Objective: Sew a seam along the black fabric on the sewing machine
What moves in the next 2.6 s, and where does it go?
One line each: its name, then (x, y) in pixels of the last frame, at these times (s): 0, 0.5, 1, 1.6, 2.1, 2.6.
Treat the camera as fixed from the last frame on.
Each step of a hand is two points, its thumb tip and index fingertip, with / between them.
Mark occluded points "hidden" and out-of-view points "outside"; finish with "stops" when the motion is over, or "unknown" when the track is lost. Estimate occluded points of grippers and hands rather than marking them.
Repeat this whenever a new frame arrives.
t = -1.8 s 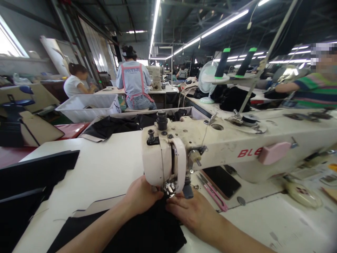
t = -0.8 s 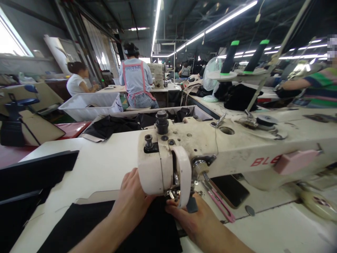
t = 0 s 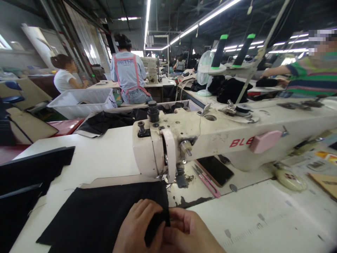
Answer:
black fabric piece with beige edge: (108, 216) (107, 215) (107, 214) (105, 216) (111, 200) (111, 191)
left hand: (156, 219)/(161, 216) (160, 231)/(169, 223) unknown
right hand: (161, 234)/(157, 218) (162, 222)/(160, 229) (162, 231)/(166, 233) (167, 228)/(162, 230) (166, 213)/(161, 213) (173, 208)/(159, 192)

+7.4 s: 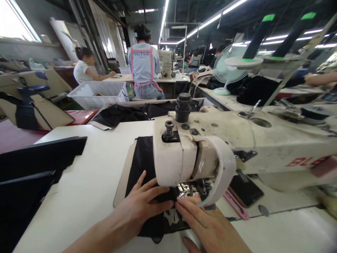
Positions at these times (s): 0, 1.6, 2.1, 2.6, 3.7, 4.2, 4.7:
black fabric piece with beige edge: (145, 179) (122, 206) (121, 209) (121, 206) (120, 206) (122, 202) (119, 203)
right hand: (185, 235)/(176, 208) outside/(177, 217) (183, 236)/(171, 210) (179, 213)/(171, 212) (185, 231)/(170, 206) (191, 226)/(172, 200) (198, 227)/(179, 214)

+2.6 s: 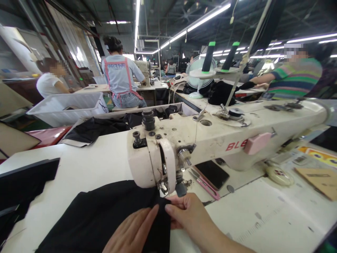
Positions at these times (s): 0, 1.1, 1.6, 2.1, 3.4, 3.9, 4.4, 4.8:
black fabric piece with beige edge: (108, 218) (107, 219) (109, 215) (105, 216) (104, 206) (102, 207) (102, 207) (103, 204)
left hand: (153, 222)/(160, 201) (156, 189)/(158, 197) (156, 184)/(160, 188) (161, 223)/(166, 215) unknown
right hand: (164, 209)/(158, 211) (172, 224)/(157, 207) (177, 219)/(158, 200) (182, 217)/(165, 210) (174, 222)/(160, 202) (175, 221)/(162, 203) (174, 220)/(163, 204) (172, 218)/(163, 204)

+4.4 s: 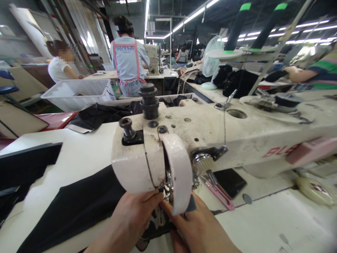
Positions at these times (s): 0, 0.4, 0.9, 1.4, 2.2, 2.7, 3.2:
black fabric piece with beige edge: (94, 204) (95, 201) (95, 201) (95, 201) (96, 197) (95, 193) (95, 190)
right hand: (175, 228)/(163, 207) (173, 225)/(163, 207) (186, 225)/(163, 211) (186, 226)/(163, 206) (183, 221)/(162, 204) (184, 217)/(170, 211) (184, 218)/(168, 211)

